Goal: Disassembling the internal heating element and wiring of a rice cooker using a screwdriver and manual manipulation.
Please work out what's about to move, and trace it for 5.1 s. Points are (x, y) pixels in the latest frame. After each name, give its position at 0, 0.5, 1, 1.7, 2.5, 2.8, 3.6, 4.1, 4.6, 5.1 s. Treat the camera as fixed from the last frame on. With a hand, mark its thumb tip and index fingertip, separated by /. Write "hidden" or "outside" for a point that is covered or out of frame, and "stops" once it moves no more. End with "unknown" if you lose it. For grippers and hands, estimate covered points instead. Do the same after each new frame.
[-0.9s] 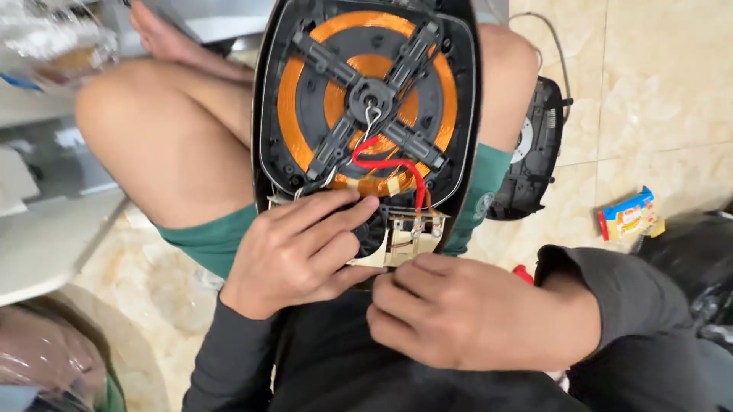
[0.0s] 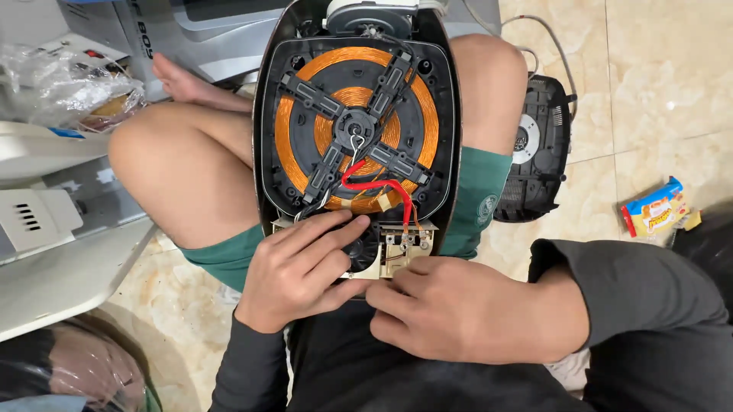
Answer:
black-handled screwdriver: hidden hidden hidden hidden hidden hidden (518, 304) (422, 329) (345, 335) (292, 344)
left hand: (369, 265)/(332, 266) (366, 267)/(332, 267) (368, 269)/(331, 272) (364, 271)/(333, 275) (370, 307)/(385, 284) (386, 306)/(416, 293) (413, 309)/(400, 268) (350, 290)/(347, 279) (333, 311)/(328, 298) (328, 309)/(299, 316)
right hand: (398, 316)/(395, 307) (394, 315)/(393, 311) (394, 317)/(386, 308) (392, 325)/(387, 317) (388, 330)/(374, 323) (392, 346)/(394, 342) (549, 347)/(572, 351) (468, 371)/(496, 367) (371, 386)/(368, 382) (479, 222)/(466, 223)

